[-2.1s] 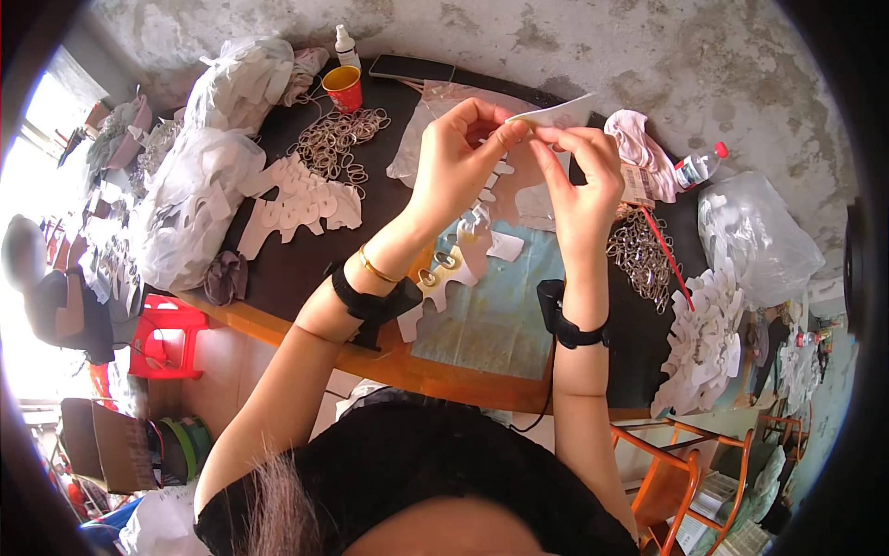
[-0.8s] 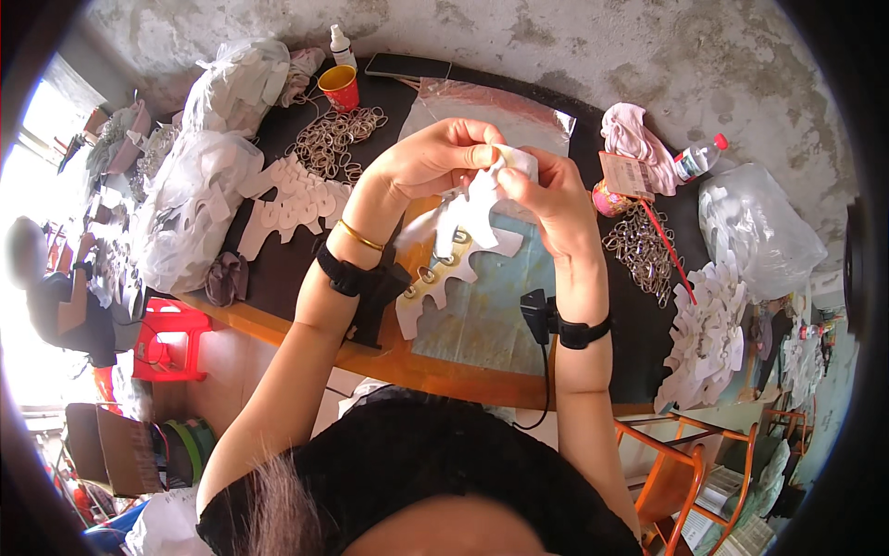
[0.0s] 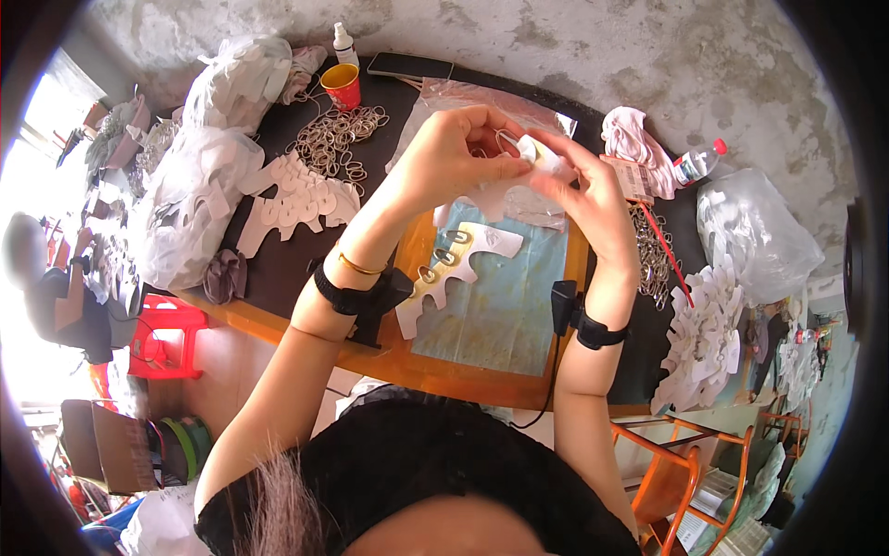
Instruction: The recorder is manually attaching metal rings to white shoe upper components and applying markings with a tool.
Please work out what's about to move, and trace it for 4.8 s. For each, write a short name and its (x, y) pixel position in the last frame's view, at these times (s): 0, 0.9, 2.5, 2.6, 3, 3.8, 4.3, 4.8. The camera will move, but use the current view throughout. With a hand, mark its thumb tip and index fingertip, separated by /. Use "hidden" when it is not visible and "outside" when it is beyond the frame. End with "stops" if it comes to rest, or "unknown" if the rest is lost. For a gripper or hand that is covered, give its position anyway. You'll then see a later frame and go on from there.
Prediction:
white shoe upper piece with metal rings: (503, 192) (485, 220) (488, 196) (485, 205) (498, 175) (511, 178) (516, 166) (518, 138)
left hand: (521, 165)/(515, 138) (503, 195)/(508, 187) (498, 183)/(493, 169) (492, 193)/(489, 178) (499, 155)/(495, 147) (519, 158)/(513, 125) (519, 153)/(510, 123) (517, 145)/(519, 131)
right hand: (533, 177)/(536, 140) (516, 187)/(511, 190) (513, 187)/(507, 180) (507, 197)/(498, 191) (518, 164)/(522, 160) (563, 136)/(555, 131) (558, 139)/(559, 132) (544, 145)/(553, 128)

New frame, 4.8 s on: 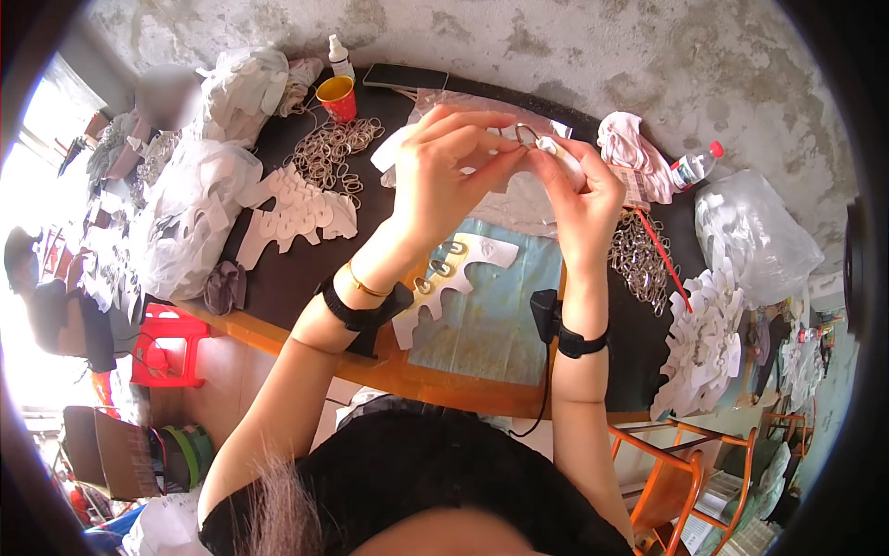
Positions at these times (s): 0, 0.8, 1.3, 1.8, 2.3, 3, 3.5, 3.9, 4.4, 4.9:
white shoe upper piece with metal rings: (508, 150) (504, 199) (501, 201) (517, 187) (505, 189) (502, 246) hidden hidden hidden hidden
left hand: (507, 157)/(508, 143) (517, 173)/(501, 138) (491, 166)/(509, 163) (523, 185)/(516, 161) (508, 173)/(503, 163) (482, 200)/(488, 133) (444, 276)/(465, 233) (363, 309)/(363, 290) (384, 322)/(380, 308) (391, 333)/(394, 322)
right hand: (534, 156)/(543, 139) (533, 161)/(518, 146) (520, 164)/(500, 159) (541, 162)/(557, 148) (528, 172)/(535, 158) (548, 254)/(545, 239) (740, 361)/(747, 361) (631, 353)/(633, 333) (499, 375)/(501, 341) (512, 376)/(510, 358)

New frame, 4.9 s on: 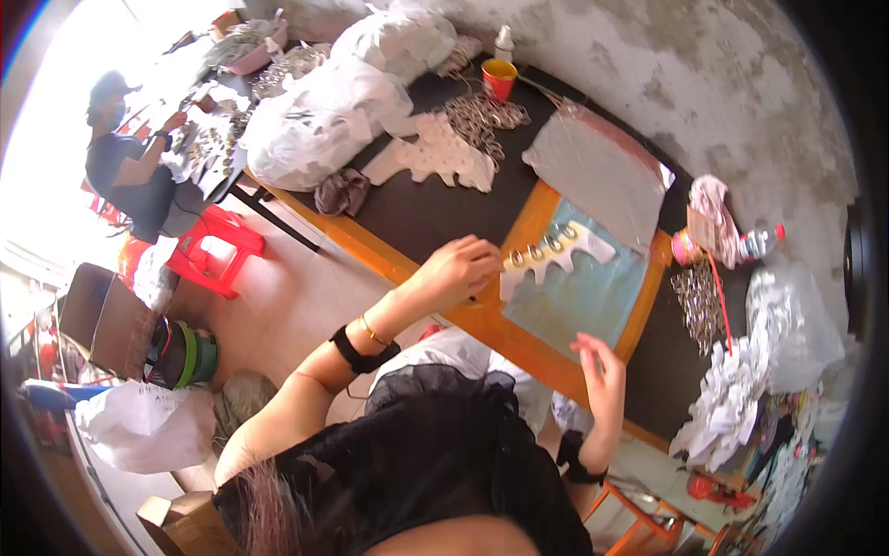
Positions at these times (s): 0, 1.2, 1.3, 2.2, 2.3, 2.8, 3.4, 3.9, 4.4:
left hand: (488, 280)/(497, 269) (577, 407)/(583, 496) (623, 443)/(605, 540) (561, 390)/(574, 444) (552, 411)/(548, 440) (467, 338)/(474, 334) (473, 345)/(482, 340) (474, 335)/(485, 327) (437, 215)/(425, 167)
right hand: (579, 355)/(580, 339) (578, 376)/(583, 361) (576, 371)/(579, 356) (581, 382)/(579, 371) (577, 395)/(578, 382) (538, 413)/(527, 412) (548, 413)/(540, 415) (630, 373)/(624, 380) (625, 372)/(616, 372)

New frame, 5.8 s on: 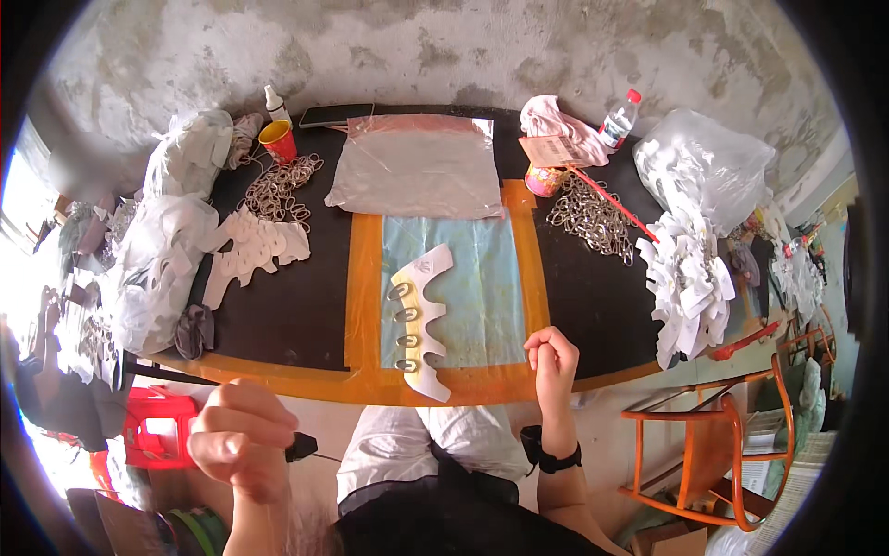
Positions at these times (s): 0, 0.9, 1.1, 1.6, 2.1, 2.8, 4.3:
left hand: (262, 472)/(244, 436) (420, 433)/(419, 409) (420, 456)/(419, 436) (397, 478)/(403, 463) (376, 391)/(379, 399) (341, 307)/(296, 269) (341, 308)/(333, 280)
right hand: (546, 346)/(530, 352) (536, 343)/(521, 348) (543, 343)/(526, 347) (552, 346)/(537, 351) (552, 335)/(540, 342) stops

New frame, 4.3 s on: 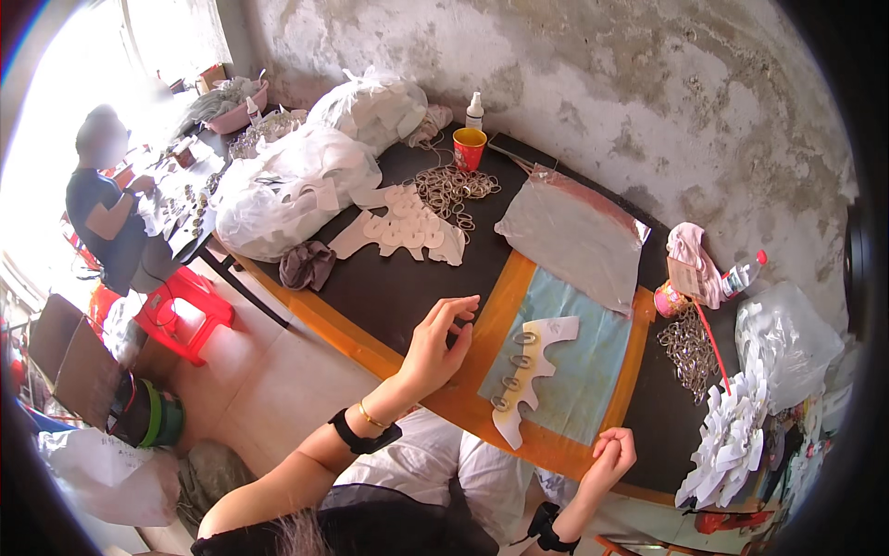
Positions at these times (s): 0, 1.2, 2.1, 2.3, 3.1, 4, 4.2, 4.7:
left hand: (467, 327)/(477, 301) (432, 319)/(434, 343) (433, 320)/(434, 344) (434, 324)/(435, 347) (445, 322)/(433, 337) (442, 319)/(421, 339) (441, 319)/(425, 337) (361, 271)/(391, 263)
right hand: (614, 440)/(603, 441) (615, 439)/(605, 441) (611, 437)/(601, 437) (610, 441)/(599, 441) (616, 439)/(606, 439) (612, 441)/(601, 441) (612, 441)/(601, 442) (469, 369)/(474, 331)

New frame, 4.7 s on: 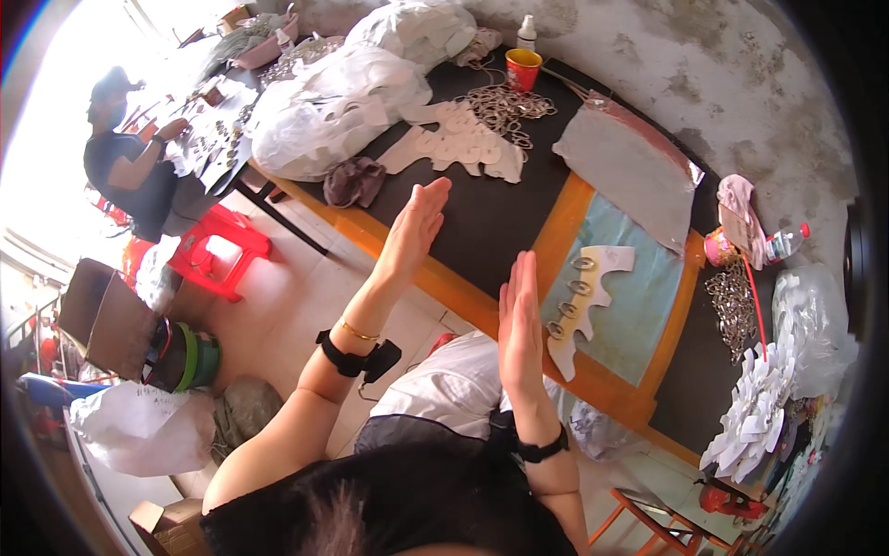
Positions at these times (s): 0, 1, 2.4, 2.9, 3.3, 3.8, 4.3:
white shoe upper piece with metal rings and yellow glue strip: (583, 300) (583, 300) (581, 311) (571, 353) (570, 352) (571, 353) (575, 345)
left hand: (415, 186)/(444, 181) (377, 199)/(430, 199) (526, 385)/(537, 400) (549, 395)/(565, 400) (540, 392)/(548, 395) stops
right hand: (531, 293)/(533, 254) (463, 261)/(488, 231) (564, 377)/(573, 371) (551, 433)/(562, 425) (554, 416)/(564, 413) (551, 412)/(567, 402) (549, 406)/(557, 400)

